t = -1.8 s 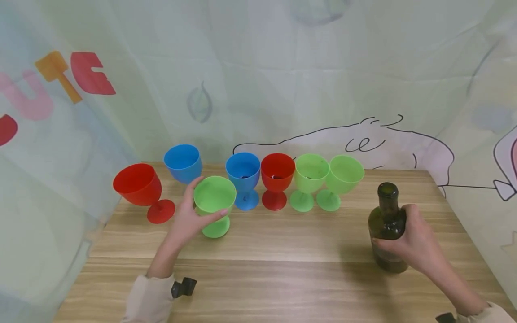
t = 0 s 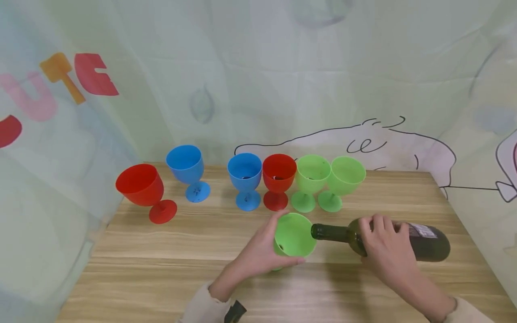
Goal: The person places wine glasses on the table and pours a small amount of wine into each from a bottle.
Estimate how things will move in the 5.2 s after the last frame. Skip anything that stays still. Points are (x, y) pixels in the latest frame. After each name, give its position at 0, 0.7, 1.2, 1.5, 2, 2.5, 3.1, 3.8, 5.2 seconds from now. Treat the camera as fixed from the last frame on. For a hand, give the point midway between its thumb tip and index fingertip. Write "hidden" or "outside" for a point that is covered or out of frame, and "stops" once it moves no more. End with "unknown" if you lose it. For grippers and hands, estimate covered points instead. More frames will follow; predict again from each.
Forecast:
dark green wine bottle: (386, 240) (400, 235) (406, 231) (407, 231) (409, 232) (409, 231) (410, 229) (412, 225) (383, 237)
right hand: (355, 239) (364, 224) (366, 220) (366, 219) (366, 222) (366, 223) (367, 220) (367, 216) (355, 232)

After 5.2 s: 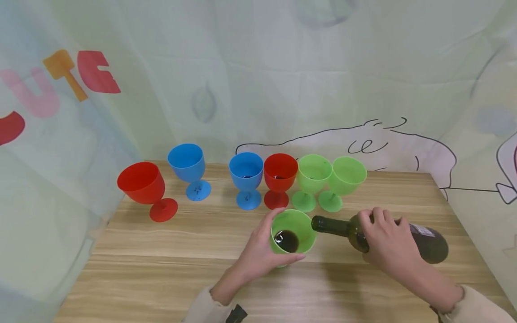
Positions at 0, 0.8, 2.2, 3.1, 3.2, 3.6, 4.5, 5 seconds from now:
green plastic goblet: (291, 236) (254, 222) (214, 187) (212, 180) (212, 180) (214, 179) stops
dark green wine bottle: (385, 237) (393, 230) (403, 231) stops
left hand: (285, 228) (245, 211) (200, 175) (198, 170) (197, 172) (197, 171) (175, 160) (169, 150)
right hand: (357, 232) (378, 226) (390, 226) stops

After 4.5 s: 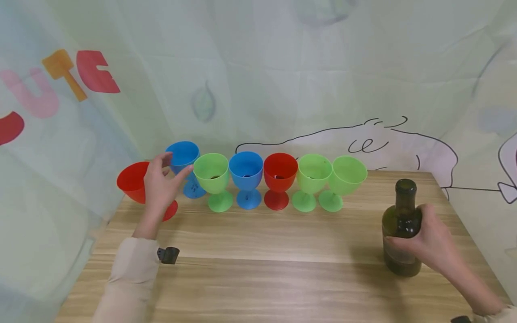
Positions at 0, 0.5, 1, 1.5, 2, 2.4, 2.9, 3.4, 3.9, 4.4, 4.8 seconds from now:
blue plastic goblet: (185, 161) (185, 161) (184, 162) (184, 161) (181, 161) (177, 163) (173, 170) (180, 186) (226, 202) (268, 216) (286, 224)
dark green wine bottle: (402, 231) (400, 230) (399, 230) (399, 230) (398, 230) (398, 230) (398, 230) (397, 229) (395, 230) (388, 231) (381, 233)
left hand: (174, 159) (169, 149) (172, 149) (172, 152) (169, 150) (162, 151) (154, 158) (164, 173) (213, 189) (258, 205) (277, 213)
right hand: (388, 227) (386, 227) (385, 226) (385, 226) (384, 227) (385, 226) (384, 226) (382, 225) (381, 225) (372, 228) (365, 232)

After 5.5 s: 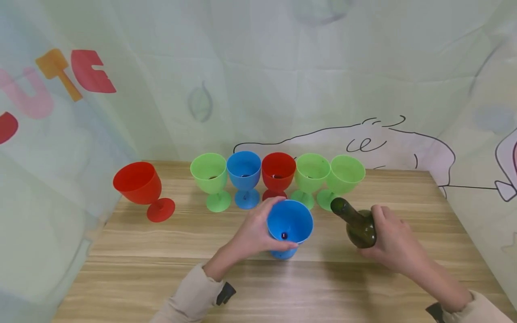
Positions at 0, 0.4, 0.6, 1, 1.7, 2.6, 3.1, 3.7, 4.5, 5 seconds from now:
dark green wine bottle: (367, 231) (374, 233) (382, 231) (387, 229) (393, 222) (399, 218) (401, 216) stops
right hand: (353, 234) (353, 233) (355, 230) (356, 227) (358, 213) (357, 207) (357, 210) (358, 204) (358, 208) (358, 209)

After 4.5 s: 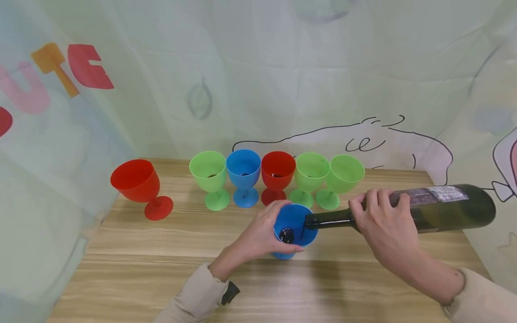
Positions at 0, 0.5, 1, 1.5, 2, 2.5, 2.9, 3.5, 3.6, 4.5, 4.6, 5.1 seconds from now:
blue plastic goblet: (294, 230) (293, 231) (294, 231) (292, 231) (285, 227) (254, 216) (221, 210) (203, 209) stops
dark green wine bottle: (404, 212) (404, 212) (399, 217) (392, 224) (382, 229) (384, 222) (387, 224) stops
left hand: (287, 222) (287, 223) (286, 224) (286, 223) (278, 218) (246, 205) (212, 198) (193, 198) (192, 197) (178, 189) (172, 186) (138, 171)
right hand: (359, 207) (359, 207) (357, 209) (356, 218) (354, 225) (368, 220) (372, 222) stops

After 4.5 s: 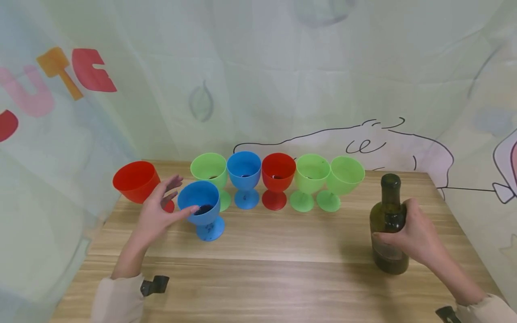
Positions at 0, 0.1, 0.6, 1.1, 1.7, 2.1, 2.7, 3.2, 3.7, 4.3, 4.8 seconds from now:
red plastic goblet: (140, 186) (140, 186) (140, 186) (140, 186) (143, 185) (143, 189) (146, 207) (154, 224) (182, 237) (231, 235) (260, 228)
left hand: (179, 190) (174, 187) (140, 173) (121, 176) (125, 176) (126, 179) (129, 195) (136, 211) (168, 223) (220, 224) (250, 218)

